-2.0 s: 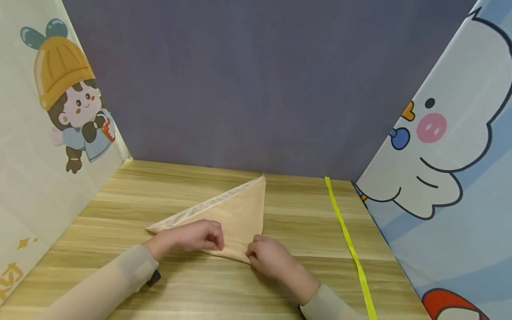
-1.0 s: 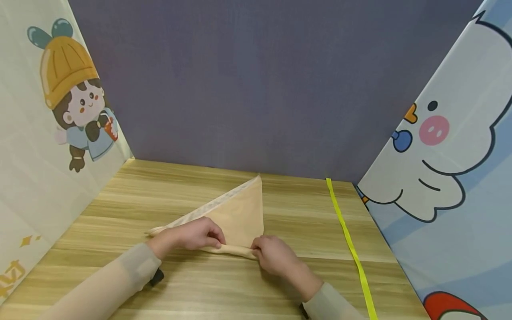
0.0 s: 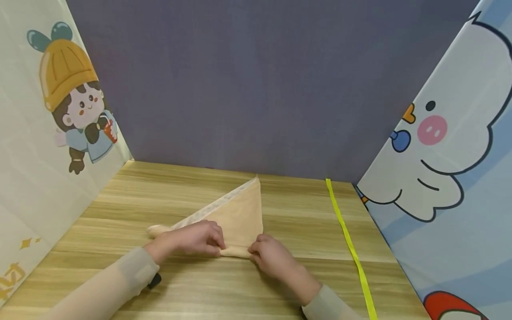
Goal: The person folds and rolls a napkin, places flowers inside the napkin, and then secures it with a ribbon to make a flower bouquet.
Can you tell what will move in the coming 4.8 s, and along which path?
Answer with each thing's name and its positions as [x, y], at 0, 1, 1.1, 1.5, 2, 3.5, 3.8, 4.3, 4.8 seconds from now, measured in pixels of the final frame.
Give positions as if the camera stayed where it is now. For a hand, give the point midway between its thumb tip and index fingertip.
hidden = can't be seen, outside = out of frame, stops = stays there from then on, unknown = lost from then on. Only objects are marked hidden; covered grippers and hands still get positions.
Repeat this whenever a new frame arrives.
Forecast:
left hand: [223, 254] [226, 249] [226, 254] [228, 247] [225, 248] [224, 251] [224, 248] [225, 241] [225, 245]
right hand: [252, 257] [253, 252] [253, 253] [254, 251] [255, 248] [248, 252] [249, 249] stops

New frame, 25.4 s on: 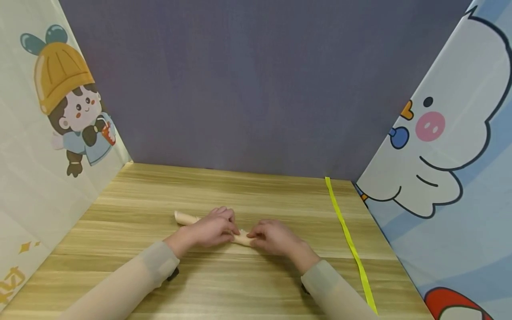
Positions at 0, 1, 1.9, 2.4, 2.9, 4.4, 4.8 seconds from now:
peach cloth napkin: [241, 239] [240, 237] [243, 235] [247, 234] [251, 232] [256, 230] [255, 229]
left hand: [237, 239] [241, 234] [242, 235] [248, 241] [253, 238] [258, 235] [258, 236]

